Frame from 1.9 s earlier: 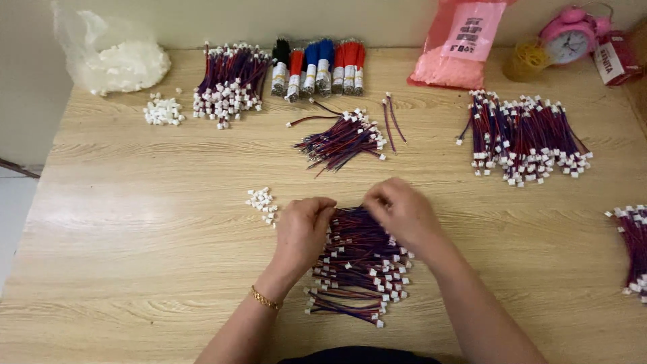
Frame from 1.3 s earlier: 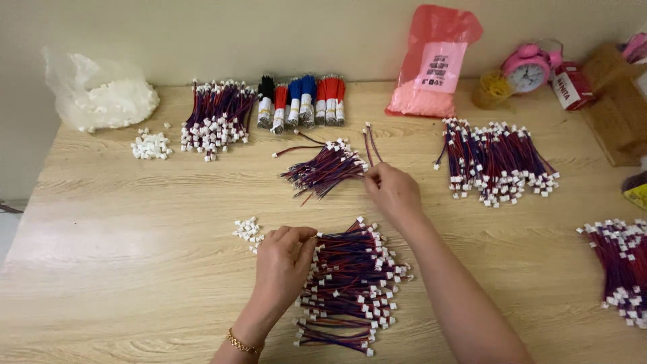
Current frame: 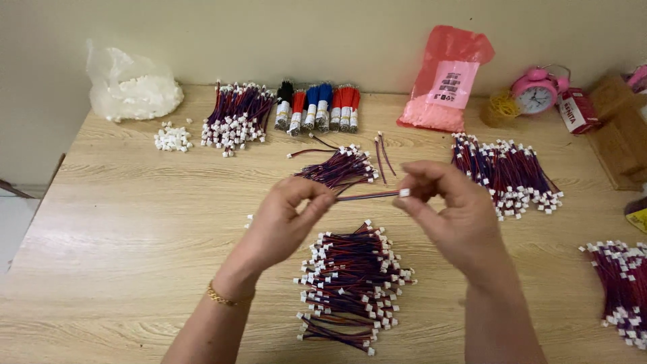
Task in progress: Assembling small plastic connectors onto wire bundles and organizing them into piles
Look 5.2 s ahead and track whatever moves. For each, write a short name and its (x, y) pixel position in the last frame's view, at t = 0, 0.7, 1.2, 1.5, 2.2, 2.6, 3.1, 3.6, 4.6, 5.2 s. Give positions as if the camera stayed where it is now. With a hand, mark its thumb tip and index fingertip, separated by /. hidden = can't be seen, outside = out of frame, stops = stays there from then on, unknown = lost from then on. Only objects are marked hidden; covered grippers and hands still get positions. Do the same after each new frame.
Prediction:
red and blue wire with white connector: (370, 196) (345, 205) (345, 203) (343, 196) (332, 230) (333, 229) (339, 225) (336, 224) stops
small white plastic connector: hidden hidden hidden hidden hidden hidden (270, 205) (314, 213) (319, 215) (318, 216)
left hand: (330, 195)/(338, 204) (324, 198)/(332, 199) (322, 202)/(325, 198) (320, 201)/(323, 203) (249, 219)/(248, 211) (266, 215)/(260, 214) (274, 206)/(272, 207) (304, 205)/(316, 203) (308, 210)/(316, 210) (307, 210)/(318, 206)
right hand: (400, 201)/(403, 166) (344, 205)/(343, 205) (351, 207)/(350, 209) (350, 197)/(345, 199) (327, 233)/(325, 235) (332, 229)/(332, 232) (336, 226)/(336, 231) (335, 225)/(336, 231) (328, 219)/(335, 223) (330, 222)/(335, 226)

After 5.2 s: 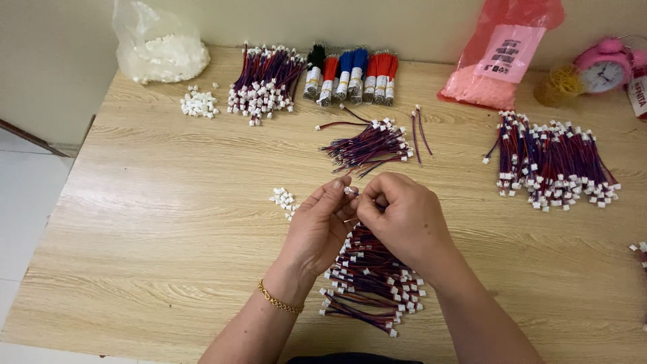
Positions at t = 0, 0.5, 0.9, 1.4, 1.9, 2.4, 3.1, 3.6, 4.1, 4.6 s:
small white plastic connector: (348, 190) (350, 192) (350, 193) (351, 191) (355, 195) (352, 183) (355, 185) (354, 184) (357, 185) (362, 187)
left hand: (337, 184)/(348, 180) (339, 185)/(347, 182) (341, 185)/(348, 183) (344, 184)/(346, 177) (350, 191)/(351, 180) (344, 179)/(345, 170) (343, 178)/(344, 173) (345, 178)/(345, 172) (351, 180)/(348, 174) (358, 181)/(354, 174)
right hand: (362, 198)/(367, 203) (362, 197)/(368, 201) (361, 197)/(364, 202) (364, 193)/(368, 200) (364, 200)/(368, 207) (361, 193)/(357, 185) (366, 191)/(369, 195) (372, 185)/(372, 194) (374, 187)/(375, 195) (376, 185)/(379, 193)

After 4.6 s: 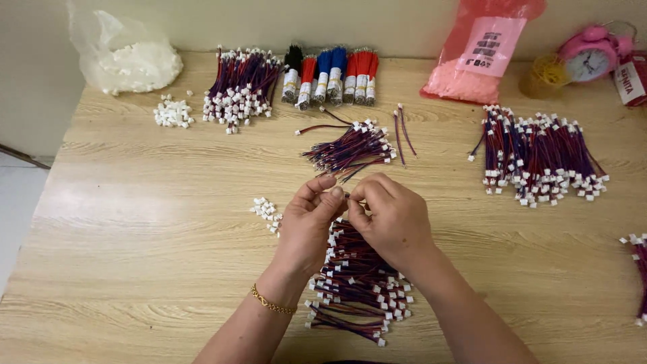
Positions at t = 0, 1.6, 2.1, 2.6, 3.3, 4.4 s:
red and blue wire with white connector: hidden hidden (385, 185) (368, 195) (349, 203) (334, 229)

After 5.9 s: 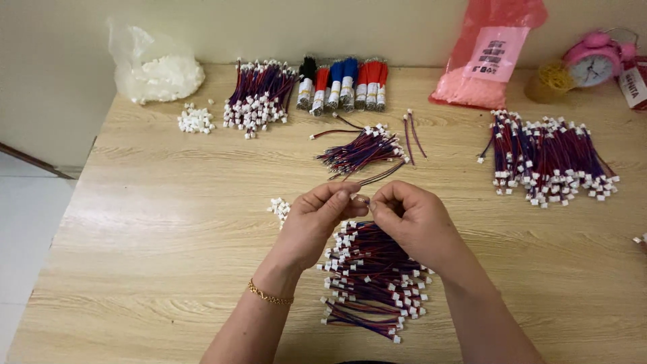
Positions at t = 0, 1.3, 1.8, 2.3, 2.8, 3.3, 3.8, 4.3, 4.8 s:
red and blue wire with white connector: (373, 203) (369, 203) (367, 201) (365, 198) (369, 200) (370, 200) (372, 201) (376, 216) (376, 216)
small white plastic connector: (354, 196) (357, 199) (358, 198) (354, 196) (356, 196) (357, 196) (359, 198) (366, 211) hidden
left hand: (346, 193)/(359, 186) (349, 198)/(352, 193) (353, 197)/(356, 192) (347, 194)/(353, 187) (351, 194)/(356, 188) (352, 195)/(357, 189) (353, 196)/(359, 190) (363, 212)/(365, 206) (352, 218)/(353, 214)
right hand: (372, 206)/(372, 208) (367, 204)/(374, 207) (365, 204)/(367, 205) (368, 209)/(363, 203) (372, 200)/(379, 208) (378, 198)/(384, 207) (381, 197)/(384, 207) (375, 220)/(382, 215) (406, 165)/(409, 157)

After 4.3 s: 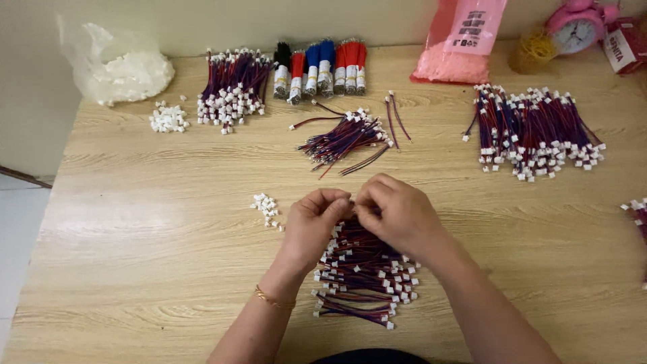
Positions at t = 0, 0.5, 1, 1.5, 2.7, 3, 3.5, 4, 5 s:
red and blue wire with white connector: (367, 162) (369, 159) (367, 168) (361, 188) (376, 173) (380, 165) (353, 178) (364, 175) (346, 196)
left hand: (347, 201)/(349, 195) (337, 208)/(338, 204) (356, 187)/(351, 165) (372, 185)/(379, 184) (369, 173)/(375, 176) (333, 176)/(339, 178) (348, 183)/(352, 183) (326, 167)/(333, 161) (343, 193)/(341, 198)
right hand: (359, 209)/(366, 204) (391, 148)/(393, 141) (389, 157)/(396, 150) (378, 185)/(375, 163) (387, 171)/(393, 145) (428, 153)/(439, 133) (358, 174)/(358, 174) (364, 180)/(365, 180) (356, 192)/(354, 190)

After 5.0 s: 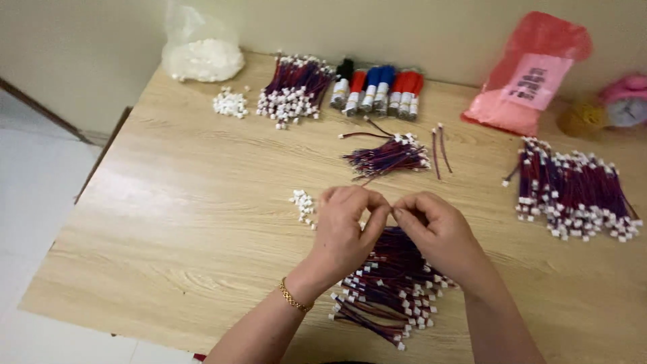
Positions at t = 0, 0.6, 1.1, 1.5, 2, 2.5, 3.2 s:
small white plastic connector: hidden (288, 201) (332, 201) (380, 201) (380, 204) stops
left hand: (388, 208)/(386, 212) (286, 208)/(284, 201) (315, 196)/(314, 187) (373, 202)/(381, 194) (373, 205)/(379, 195) (375, 205)/(380, 195) (382, 208)/(386, 201)

